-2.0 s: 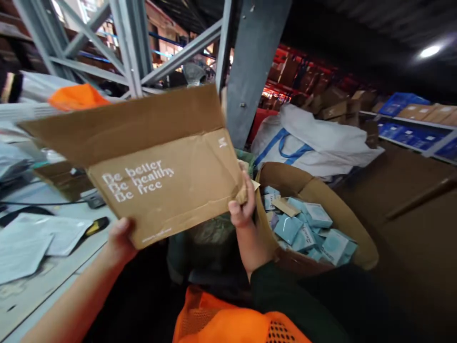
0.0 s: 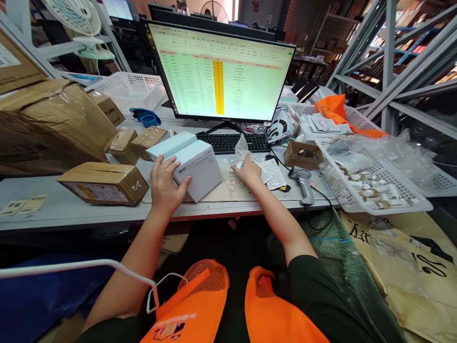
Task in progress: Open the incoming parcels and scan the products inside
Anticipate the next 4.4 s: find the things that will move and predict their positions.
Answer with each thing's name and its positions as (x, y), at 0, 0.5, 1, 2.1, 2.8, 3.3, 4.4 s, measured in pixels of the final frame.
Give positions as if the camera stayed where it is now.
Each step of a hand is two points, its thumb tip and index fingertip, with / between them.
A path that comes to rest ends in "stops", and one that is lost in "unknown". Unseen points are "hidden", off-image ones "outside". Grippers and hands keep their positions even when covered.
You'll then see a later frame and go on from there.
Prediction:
clear plastic bag: (241, 152) (237, 167) (239, 165) (273, 192) (436, 134) (403, 154) hidden
gray barcode scanner: (303, 184) (303, 184) (303, 184) (303, 184) (303, 184) (304, 177) (278, 165)
left hand: (190, 177)/(181, 164) (209, 193)/(207, 185) (241, 169)/(243, 165) (264, 170)/(261, 170) (226, 201)/(227, 199) (263, 174)/(258, 163) (260, 168)/(257, 147)
right hand: (233, 166)/(247, 157) (245, 181)/(249, 171) (247, 179)/(249, 172) (274, 179)/(276, 185) (456, 135)/(451, 133) (297, 185)/(304, 186) (280, 179)/(280, 178)

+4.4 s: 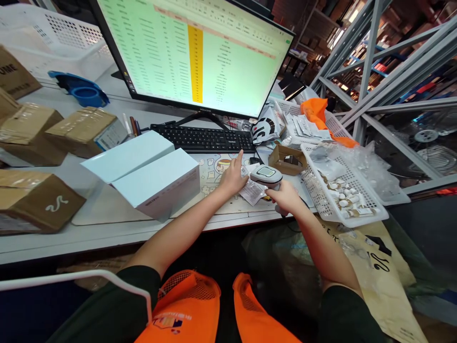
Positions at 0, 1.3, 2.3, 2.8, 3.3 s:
bunch of white sachets: (252, 188) (280, 196) (340, 174) (368, 159) hidden
gray barcode scanner: (268, 179) (292, 188) stops
left hand: (245, 175)/(242, 150) (267, 198)/(263, 188) unknown
right hand: (267, 191)/(267, 190) (283, 200)/(281, 198) (344, 191)/(345, 177) (367, 163)/(366, 159) (260, 154)/(262, 148)

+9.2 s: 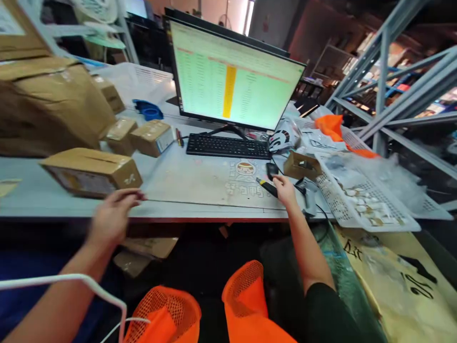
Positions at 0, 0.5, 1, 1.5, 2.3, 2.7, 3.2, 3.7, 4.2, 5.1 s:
black and yellow utility knife: (268, 187) (266, 187) (255, 188) stops
left hand: (145, 188)/(151, 188) (207, 154)/(205, 149) (211, 158)/(207, 148) stops
right hand: (274, 180)/(271, 178) (266, 197)/(268, 193) (269, 172)/(272, 165) stops

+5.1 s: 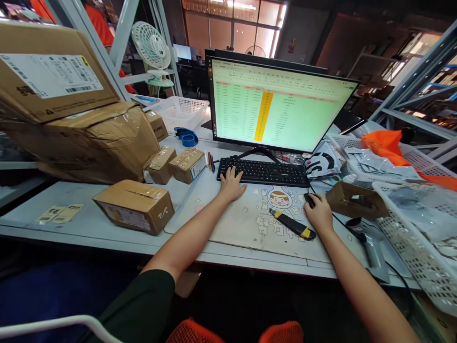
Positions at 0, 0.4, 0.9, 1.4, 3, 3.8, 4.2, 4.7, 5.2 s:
gray barcode scanner: (371, 246) (371, 246) (371, 246) (371, 246) hidden (357, 277) (368, 239) (364, 244) (364, 244)
small taped cardboard parcel: (134, 207) (134, 207) (134, 207) (134, 207) (173, 227) (220, 255) (204, 234) (193, 234) (196, 233)
left hand: (246, 185)/(242, 172) (247, 184)/(242, 173) (246, 184)/(242, 172) (246, 184)/(242, 173) (156, 265)/(133, 224) (201, 256)/(222, 244) (198, 247)/(207, 211) (210, 252)/(209, 239) (198, 259)/(205, 231)

